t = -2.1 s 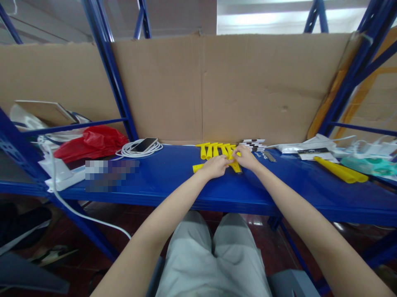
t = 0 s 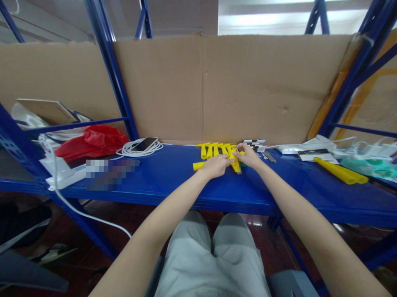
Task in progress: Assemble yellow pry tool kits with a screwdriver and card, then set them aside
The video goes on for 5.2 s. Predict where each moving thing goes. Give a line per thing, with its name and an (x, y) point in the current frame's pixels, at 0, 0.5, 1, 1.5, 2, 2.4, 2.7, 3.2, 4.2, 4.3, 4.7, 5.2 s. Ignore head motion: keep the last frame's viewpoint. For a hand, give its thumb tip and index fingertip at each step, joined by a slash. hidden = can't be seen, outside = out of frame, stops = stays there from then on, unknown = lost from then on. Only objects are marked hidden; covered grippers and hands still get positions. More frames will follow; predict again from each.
left hand: (227, 164)/(234, 161) (224, 158)/(230, 153) (224, 159)/(230, 154) (222, 160)/(226, 147) stops
right hand: (232, 152)/(236, 149) (230, 151)/(232, 155) (227, 154)/(231, 157) (226, 156)/(229, 159) (225, 156)/(230, 160) (228, 155)/(230, 159) (228, 153)/(230, 157) (265, 151)/(264, 149) (265, 159)/(263, 160) (264, 159)/(263, 160) (263, 159)/(262, 159) (261, 159)/(259, 159)

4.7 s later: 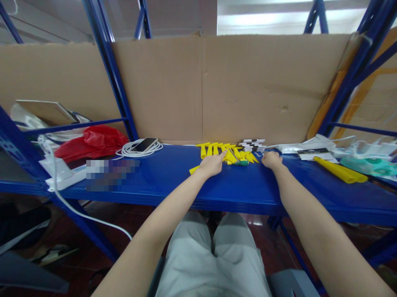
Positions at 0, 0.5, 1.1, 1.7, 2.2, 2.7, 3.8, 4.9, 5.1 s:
yellow T-shaped pry tool: (217, 162) (217, 161) (217, 162) (217, 161) (219, 150) (219, 162) (218, 165) stops
left hand: (218, 161)/(225, 150) (219, 162)/(226, 149) (219, 162)/(225, 150) (219, 161)/(225, 150) (221, 152)/(225, 141) (231, 151)/(227, 150) stops
right hand: (263, 159)/(262, 158) (260, 158)/(259, 158) (241, 150)/(238, 150) (239, 150)/(237, 151) (239, 150)/(238, 151) (239, 147)/(239, 148) (234, 149)/(234, 151) (232, 149)/(235, 148) (231, 147)/(235, 144)

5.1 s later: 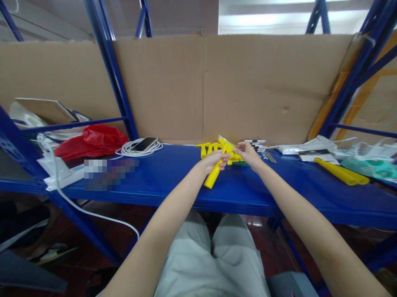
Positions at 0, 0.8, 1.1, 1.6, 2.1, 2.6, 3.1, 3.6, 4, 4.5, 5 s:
green and yellow screwdriver: (236, 163) (236, 163) (237, 163) (245, 145) (250, 139) (249, 139) (248, 139) (245, 143) (242, 140) stops
left hand: (233, 154)/(228, 153) (221, 151)/(219, 149) (221, 151)/(218, 149) (221, 151)/(219, 149) (224, 156)/(222, 153) (225, 156)/(224, 152) (224, 155)/(223, 152) (224, 154)/(221, 152) stops
right hand: (232, 148)/(236, 145) (241, 161)/(243, 161) (243, 167)/(240, 162) (245, 140)/(250, 142) (258, 130)/(258, 134) (255, 130)/(256, 135) (253, 131)/(255, 136) (251, 131)/(248, 136) (252, 130)/(242, 137) (246, 133)/(248, 141) (253, 129)/(245, 135)

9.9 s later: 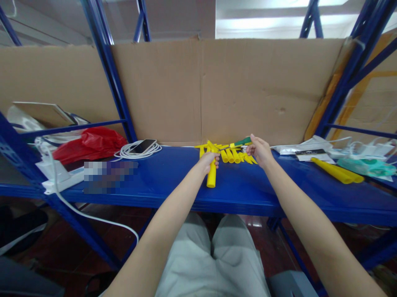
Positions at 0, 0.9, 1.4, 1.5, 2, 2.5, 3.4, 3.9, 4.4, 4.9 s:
green and yellow screwdriver: (239, 144) (239, 144) (239, 144) (239, 143) (239, 145) (240, 146) (238, 145) (239, 145) (249, 145) (235, 152)
right hand: (248, 131)/(248, 139) (250, 130)/(248, 139) (246, 133)/(251, 141) (246, 133)/(251, 140) (245, 134)/(251, 142) (244, 133)/(250, 144) (245, 138)/(247, 144) (246, 135)/(249, 142) (258, 130)/(259, 140) (237, 144)/(240, 147)

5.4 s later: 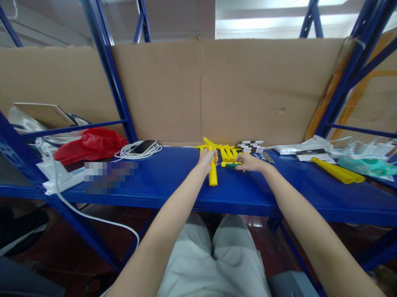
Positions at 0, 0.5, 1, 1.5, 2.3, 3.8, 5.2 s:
left hand: (219, 150)/(216, 149) (220, 150)/(216, 148) (219, 151)/(216, 148) (218, 152)/(216, 150) (220, 153)/(218, 151) (223, 159)/(221, 149) (223, 161)/(229, 155)
right hand: (235, 169)/(235, 162) (238, 167)/(239, 164) (240, 167)/(241, 165) (270, 152)/(271, 146) (261, 159)/(257, 156) (257, 160)/(256, 162) (232, 156)/(232, 158)

